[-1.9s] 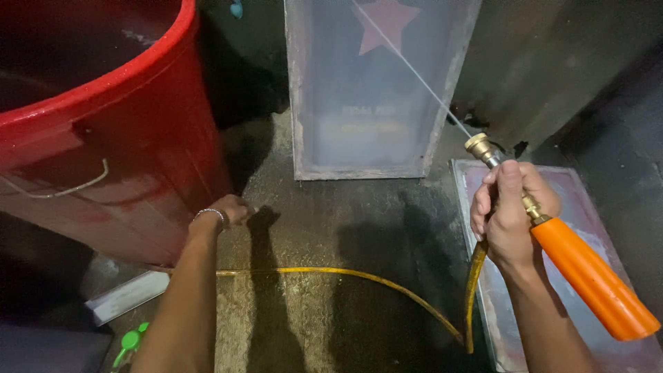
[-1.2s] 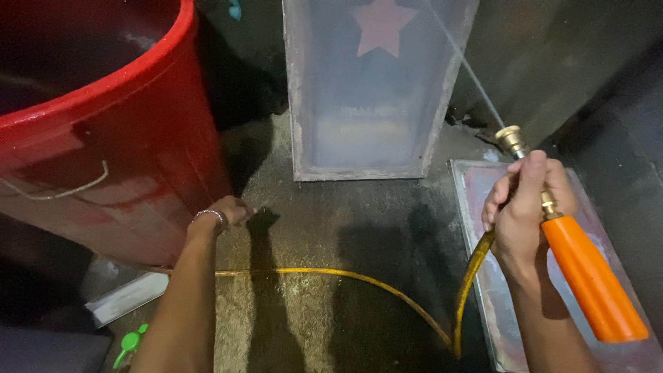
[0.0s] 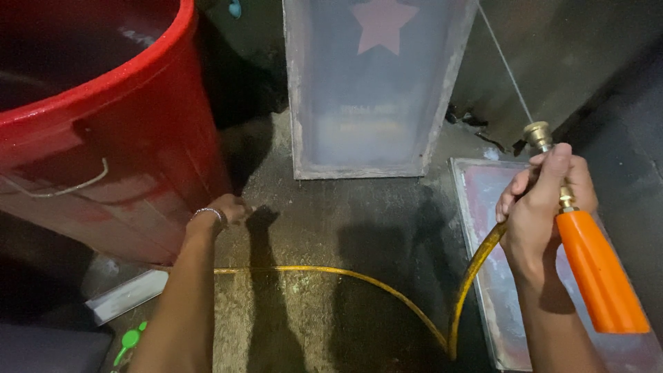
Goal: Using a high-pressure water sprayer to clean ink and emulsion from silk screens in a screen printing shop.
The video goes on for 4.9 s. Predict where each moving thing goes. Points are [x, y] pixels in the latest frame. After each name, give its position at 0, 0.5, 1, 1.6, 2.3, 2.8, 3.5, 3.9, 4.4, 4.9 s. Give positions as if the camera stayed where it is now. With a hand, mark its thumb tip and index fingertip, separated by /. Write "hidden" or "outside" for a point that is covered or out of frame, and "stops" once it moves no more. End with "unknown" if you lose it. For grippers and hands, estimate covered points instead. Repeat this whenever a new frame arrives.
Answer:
orange-handled brass spray gun with yellow hose: [573, 219] [575, 218] [575, 219] [576, 218] [576, 218] [577, 218] [542, 226] [523, 233] stops
right hand: [561, 149]/[535, 163] [563, 146]/[535, 163] [564, 148]/[536, 163] [566, 146]/[536, 162] [564, 147]/[536, 164] [564, 148]/[536, 163] [508, 157]/[488, 178] [480, 161]/[465, 184] [482, 163]/[465, 185] [476, 163]/[463, 187]

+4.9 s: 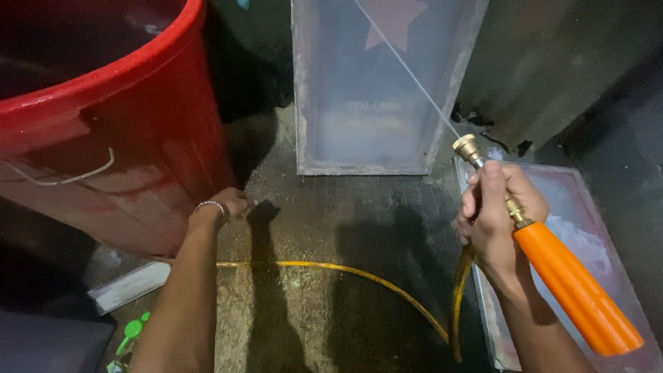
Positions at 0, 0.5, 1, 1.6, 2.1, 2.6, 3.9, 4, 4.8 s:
orange-handled brass spray gun with yellow hose: [530, 231] [549, 219] [594, 212] [590, 212] [571, 216] [552, 220] [555, 235] [542, 241] [533, 229]
right hand: [486, 162]/[471, 186] [517, 153]/[497, 170] [592, 148]/[561, 163] [587, 144]/[558, 160] [554, 146]/[529, 162] [507, 157]/[494, 178] [536, 167]/[510, 175] [516, 174]/[495, 189] [486, 166]/[470, 189]

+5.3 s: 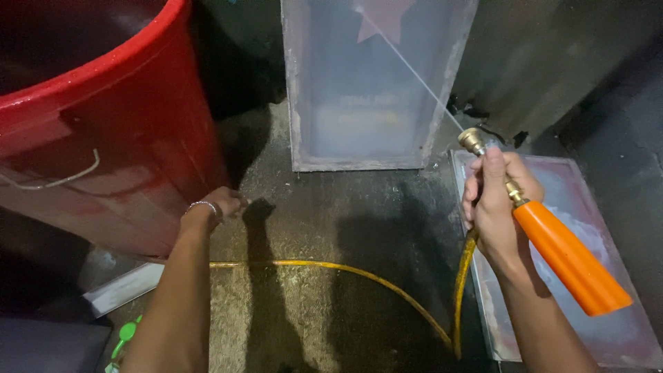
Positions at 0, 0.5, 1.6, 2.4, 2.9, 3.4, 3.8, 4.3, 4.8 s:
orange-handled brass spray gun with yellow hose: [527, 209] [529, 211] [551, 210] [546, 207] [548, 204] [527, 202] [526, 205] [515, 209] [526, 214]
right hand: [489, 149]/[473, 165] [489, 149]/[473, 166] [524, 143]/[502, 158] [521, 143]/[499, 158] [525, 142]/[503, 157] [498, 145]/[482, 162] [494, 146]/[478, 164] [484, 147]/[463, 169] [490, 151]/[472, 167]

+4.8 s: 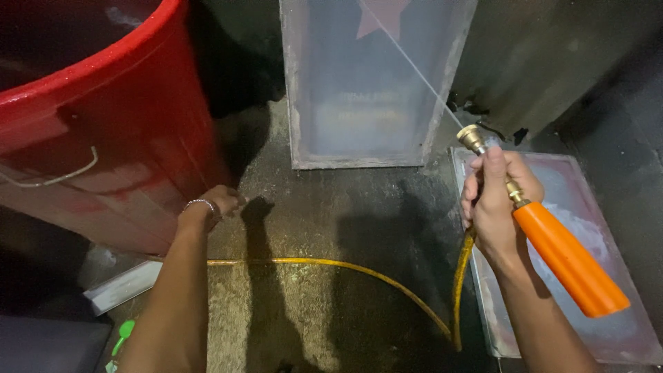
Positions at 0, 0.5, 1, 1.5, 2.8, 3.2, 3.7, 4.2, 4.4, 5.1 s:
orange-handled brass spray gun with yellow hose: [526, 210] [536, 209] [531, 213] [532, 211] [540, 208] [541, 204] [547, 202] [531, 203] [525, 202] [514, 203]
right hand: [489, 147]/[472, 163] [511, 145]/[490, 160] [507, 145]/[486, 163] [500, 145]/[481, 165] [511, 140]/[491, 159] [516, 141]/[497, 154] [526, 138]/[504, 153] [504, 142]/[485, 160] [496, 143]/[479, 160] [488, 144]/[468, 164]

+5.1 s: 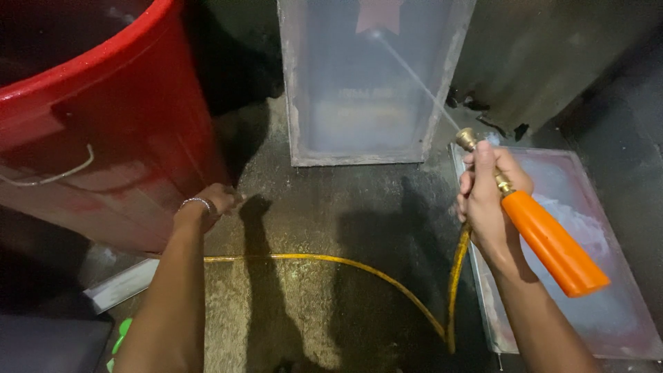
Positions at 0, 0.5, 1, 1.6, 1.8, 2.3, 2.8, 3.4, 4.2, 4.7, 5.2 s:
orange-handled brass spray gun with yellow hose: [514, 199] [508, 200] [511, 201] [511, 200] [501, 200] [482, 200] [484, 200] [480, 201] [474, 202] stops
right hand: [488, 139]/[468, 160] [478, 141]/[460, 163] [482, 139]/[463, 163] [482, 139]/[462, 163] [469, 143]/[454, 166] [447, 152]/[435, 174] [450, 152]/[436, 174] [442, 157]/[430, 179] [437, 159]/[425, 181] stops

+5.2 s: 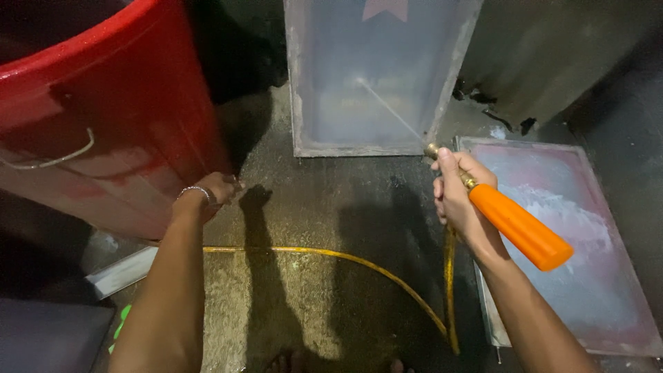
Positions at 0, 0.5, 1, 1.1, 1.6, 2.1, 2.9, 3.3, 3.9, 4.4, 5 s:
orange-handled brass spray gun with yellow hose: [480, 193] [477, 192] [477, 196] [476, 197] [476, 197] [461, 200] [526, 207] [546, 215] [544, 216] [539, 220] [538, 221]
right hand: [443, 148]/[430, 170] [440, 149]/[428, 172] [440, 148]/[428, 172] [439, 150]/[427, 172] [441, 149]/[427, 173] [422, 160]/[413, 183] [487, 135]/[468, 159] [503, 137]/[482, 159] stops

